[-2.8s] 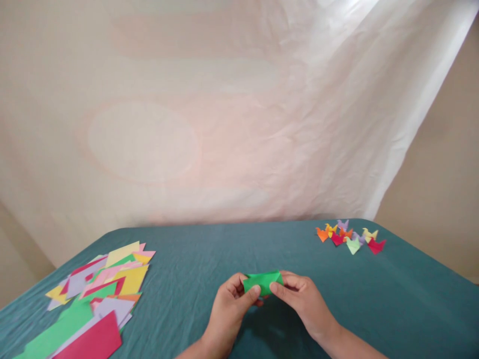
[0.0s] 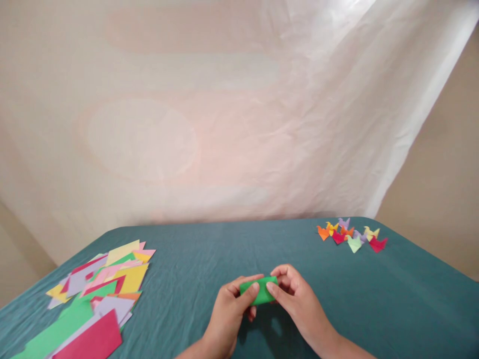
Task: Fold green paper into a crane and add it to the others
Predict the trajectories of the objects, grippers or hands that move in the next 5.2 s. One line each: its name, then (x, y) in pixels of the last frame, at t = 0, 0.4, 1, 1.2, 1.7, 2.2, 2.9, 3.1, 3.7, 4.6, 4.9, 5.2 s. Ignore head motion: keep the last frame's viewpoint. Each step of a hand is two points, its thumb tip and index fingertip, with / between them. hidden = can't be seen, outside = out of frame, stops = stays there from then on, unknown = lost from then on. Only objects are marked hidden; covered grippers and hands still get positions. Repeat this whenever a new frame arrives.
green origami paper: (260, 290) (260, 290) (259, 291) (259, 291) (261, 286) (256, 283) (261, 307) (264, 330) (261, 306) (261, 305) (262, 306) (264, 311)
left hand: (259, 283)/(263, 278) (260, 284)/(264, 280) (257, 281)/(260, 278) (257, 280)/(261, 277) (256, 282)/(259, 290) (253, 281)/(251, 275) (266, 320)/(269, 317) (262, 341)/(265, 341) (267, 295)/(269, 304) (266, 297)/(270, 304) (266, 298)/(271, 305) (264, 303)/(270, 312)
right hand: (271, 283)/(274, 280) (270, 283)/(266, 274) (269, 283)/(264, 283) (269, 282)/(263, 282) (271, 282)/(264, 277) (271, 286)/(264, 281) (270, 302)/(260, 280) (267, 327)/(266, 323) (267, 293)/(269, 296) (271, 287)/(274, 296) (271, 286)/(274, 294) (268, 290)/(269, 297)

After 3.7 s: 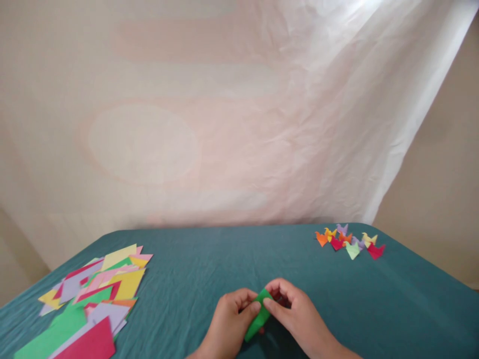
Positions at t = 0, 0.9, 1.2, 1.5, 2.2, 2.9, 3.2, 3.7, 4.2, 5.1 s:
green origami paper: (260, 314) (260, 313) (261, 314) (263, 319) (261, 303) (260, 299) (257, 304) (256, 308) (261, 310) (265, 305)
left hand: (265, 302)/(267, 312) (264, 304)/(269, 311) (265, 305)/(270, 312) (263, 311)/(269, 320) (251, 303)/(257, 308) (252, 297)/(259, 288) (247, 295)/(256, 301) (242, 303)/(250, 305) (250, 312)/(257, 324) (256, 315)/(272, 319)
right hand: (266, 300)/(267, 303) (269, 293)/(273, 304) (269, 293)/(273, 302) (267, 297)/(268, 305) (271, 293)/(264, 285) (271, 292)/(263, 286) (269, 295)/(259, 289) (269, 298)/(259, 305) (269, 306)/(258, 309) (283, 331)/(276, 331)

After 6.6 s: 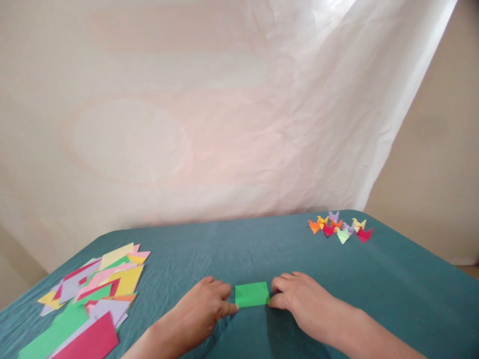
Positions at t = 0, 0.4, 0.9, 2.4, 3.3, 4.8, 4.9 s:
green origami paper: (252, 294) (252, 295) (243, 314) (249, 305) (249, 296) (251, 313) (250, 316)
left hand: (225, 309)/(235, 318) (222, 310)/(231, 321) (239, 328)/(251, 283) (231, 315)/(251, 307) (240, 301)/(234, 304) (231, 338)/(249, 331) (239, 340)/(247, 329)
right hand: (280, 304)/(275, 315) (284, 303)/(281, 316) (266, 298)/(256, 299) (259, 337)/(254, 316) (258, 305)/(259, 298) (268, 304)/(263, 308) (266, 313)/(259, 314)

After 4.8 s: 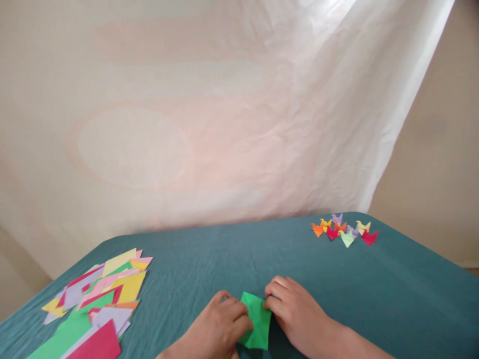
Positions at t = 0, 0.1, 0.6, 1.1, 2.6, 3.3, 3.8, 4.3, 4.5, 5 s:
green origami paper: (256, 321) (255, 324) (252, 306) (251, 308) (246, 298) (263, 314) (259, 308) (258, 306) (252, 299) (252, 298)
left hand: (236, 347)/(254, 340) (244, 349)/(251, 337) (245, 316)/(238, 323) (231, 327)/(235, 324) (241, 310)/(237, 315) (231, 307)/(244, 313) (241, 320)/(251, 324) (248, 329)/(254, 320) (238, 315)/(245, 315) (235, 306)/(236, 300)
right hand: (273, 311)/(268, 316) (271, 321)/(264, 322) (263, 312)/(259, 297) (277, 303)/(266, 292) (262, 317)/(251, 312) (270, 299)/(261, 290) (278, 296)/(268, 301) (277, 299)/(263, 303) (269, 310)/(263, 313) (270, 298)/(266, 292)

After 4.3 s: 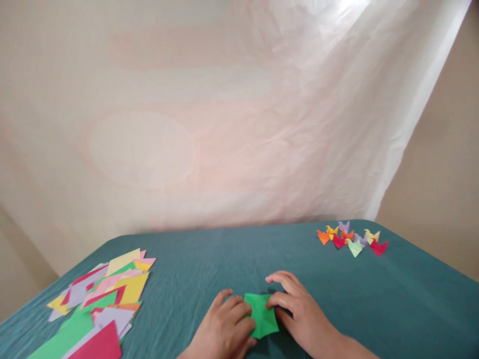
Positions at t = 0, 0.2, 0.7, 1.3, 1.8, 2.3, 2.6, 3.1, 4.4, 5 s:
green origami paper: (261, 314) (255, 307) (256, 306) (256, 306) (259, 307) (257, 299) (258, 295) (255, 294) (257, 305) (253, 299)
left hand: (251, 339)/(258, 329) (240, 323)/(248, 323) (238, 313)/(239, 307) (238, 309)/(245, 305) (245, 325)/(251, 326) (238, 313)/(248, 317) (238, 305)/(244, 301) (244, 304)/(245, 314) (250, 323)/(258, 317) (249, 308)/(251, 316)
right hand: (281, 308)/(267, 312) (273, 320)/(267, 323) (274, 306)/(270, 300) (276, 315)/(267, 286) (278, 318)/(264, 291) (272, 311)/(268, 308) (271, 306)/(270, 311) (270, 305)/(275, 315) (267, 315)/(268, 321) (262, 319)/(263, 319)

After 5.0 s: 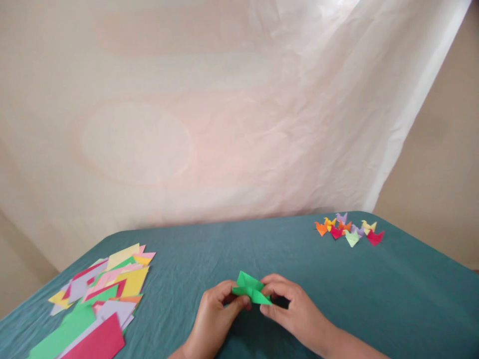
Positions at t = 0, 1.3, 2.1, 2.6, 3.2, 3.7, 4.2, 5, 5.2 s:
green origami paper: (251, 289) (255, 304) (255, 293) (255, 298) stops
left hand: (248, 298)/(250, 305) (247, 307)/(250, 300) (245, 311)/(250, 310) (250, 309)/(248, 314) (249, 307)/(250, 292) (253, 301)/(252, 300) (262, 300)/(260, 290) (257, 294)/(258, 287) (257, 295)/(257, 288)
right hand: (261, 308)/(262, 308) (262, 310)/(258, 299) (270, 310)/(264, 305) (266, 304)/(270, 309) (270, 301)/(262, 285) (267, 296)/(267, 298) (268, 299)/(259, 292) (269, 293)/(264, 292) (268, 294)/(264, 295)

